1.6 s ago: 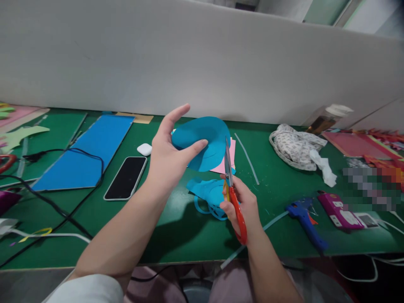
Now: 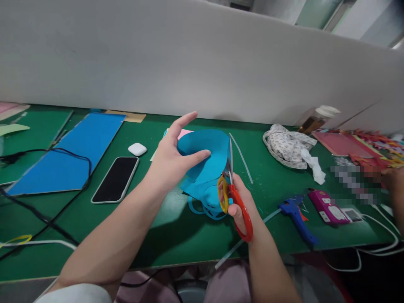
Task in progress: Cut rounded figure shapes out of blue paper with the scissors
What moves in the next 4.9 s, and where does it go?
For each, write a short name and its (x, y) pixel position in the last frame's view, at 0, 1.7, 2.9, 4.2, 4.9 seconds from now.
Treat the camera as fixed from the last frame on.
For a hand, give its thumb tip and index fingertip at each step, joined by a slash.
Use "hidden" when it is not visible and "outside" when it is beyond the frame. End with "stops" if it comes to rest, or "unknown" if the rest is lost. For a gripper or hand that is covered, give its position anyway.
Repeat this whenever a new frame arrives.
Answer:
red and yellow handled scissors: (230, 187) (231, 188) (237, 189) (243, 193) (256, 201)
rounded blue paper piece: (206, 153) (204, 156) (202, 159) (202, 165) (202, 166)
left hand: (207, 152)/(197, 114) (208, 157)/(204, 121) (207, 159)/(204, 124) (209, 163)/(208, 129) (206, 163)/(209, 131)
right hand: (232, 212)/(218, 170) (228, 206)/(217, 172) (234, 211)/(224, 180) (239, 218)/(229, 185) (245, 212)/(243, 195)

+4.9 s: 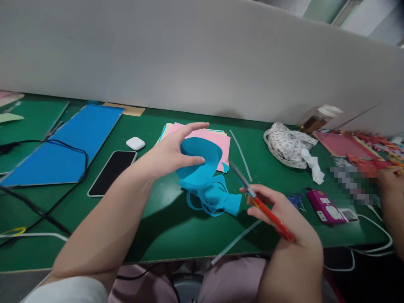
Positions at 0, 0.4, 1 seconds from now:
red and yellow handled scissors: (254, 199) (274, 167) (242, 175)
rounded blue paper piece: (201, 162) (219, 177) (224, 175)
left hand: (205, 159)/(209, 125) (218, 181)/(231, 148) (221, 181)/(233, 146)
right hand: (243, 209)/(242, 192) (248, 174)/(261, 158) (228, 183)/(234, 163)

